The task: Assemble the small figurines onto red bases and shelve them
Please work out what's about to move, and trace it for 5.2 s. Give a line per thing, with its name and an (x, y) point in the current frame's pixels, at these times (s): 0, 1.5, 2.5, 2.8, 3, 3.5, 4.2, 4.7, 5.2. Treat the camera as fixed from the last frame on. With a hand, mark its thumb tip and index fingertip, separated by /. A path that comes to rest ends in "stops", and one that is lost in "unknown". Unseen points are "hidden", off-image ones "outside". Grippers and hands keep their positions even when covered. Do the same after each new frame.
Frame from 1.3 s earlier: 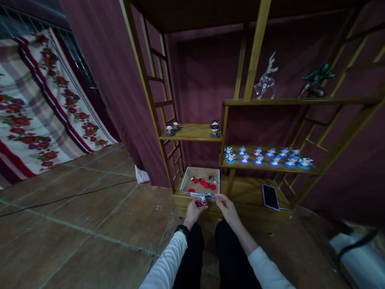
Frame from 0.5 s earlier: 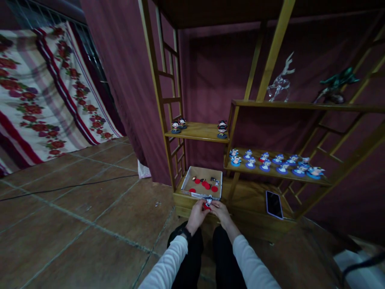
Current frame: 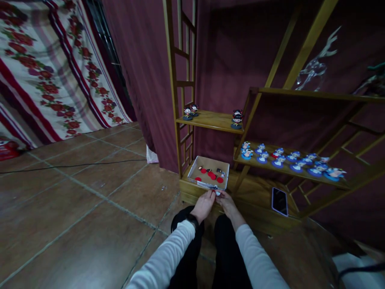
right hand: (216, 198)/(217, 192) (214, 193)/(215, 192) (215, 193)/(214, 191) (216, 190)/(213, 190) (216, 190)/(213, 191) (215, 193)/(214, 192) (217, 190)/(215, 191) (217, 192)/(216, 191) (216, 194)/(214, 191)

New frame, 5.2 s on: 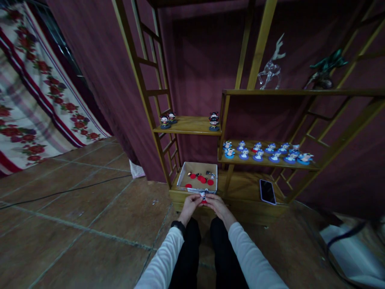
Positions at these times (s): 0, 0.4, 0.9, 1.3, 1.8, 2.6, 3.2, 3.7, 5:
white-haired figurine with red base: (203, 197) (203, 198) (203, 198) (203, 200) (201, 202) (202, 195) (198, 195) (183, 159) (200, 119)
left hand: (204, 199)/(204, 198) (205, 201)/(204, 200) (203, 198)/(203, 200) (202, 197)/(201, 198) (200, 198)/(199, 199) (205, 202)/(203, 197) (203, 201)/(198, 196) (188, 164)/(182, 158) (205, 126)/(199, 121)

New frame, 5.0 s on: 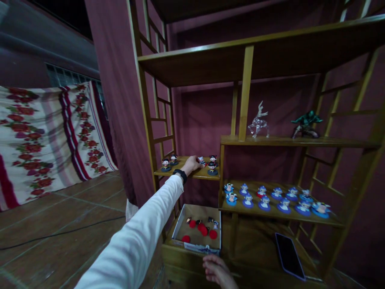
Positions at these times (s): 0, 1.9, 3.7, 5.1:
small white-haired figurine: (215, 225) (215, 225) hidden (202, 221)
left hand: (206, 169)/(200, 164) (193, 171)/(190, 161) (180, 212)/(180, 209) (198, 217)/(197, 215)
right hand: (206, 263)/(205, 262) (205, 262)/(206, 263) (208, 222)/(209, 218) (200, 223)/(200, 218)

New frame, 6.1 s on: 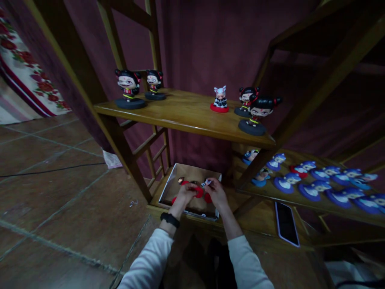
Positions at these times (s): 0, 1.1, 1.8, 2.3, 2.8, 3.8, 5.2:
small white-haired figurine: (206, 184) (200, 185) (201, 185) (201, 184) (200, 184) (196, 182) (191, 210)
round red base: (197, 192) (195, 192) (195, 192) (195, 191) (196, 191) (195, 189) (190, 218)
left hand: (197, 194)/(198, 188) (196, 186)/(194, 187) stops
right hand: (205, 186)/(206, 181) (200, 187)/(201, 181) (200, 186)/(202, 182) (201, 185)/(203, 181) (200, 186)/(201, 182) (202, 184)/(202, 178) (196, 217)/(194, 207)

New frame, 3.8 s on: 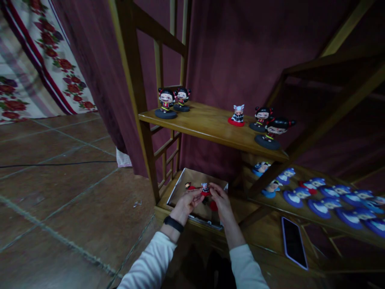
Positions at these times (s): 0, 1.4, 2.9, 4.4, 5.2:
small white-haired figurine: (205, 188) (201, 214) (199, 256) (200, 255) (202, 253)
round red base: (205, 194) (200, 222) (197, 269) (199, 271) (202, 265)
right hand: (212, 190)/(211, 184) (206, 221)/(204, 211) (203, 273)/(203, 259) (201, 264)/(202, 255) (206, 258)/(204, 248)

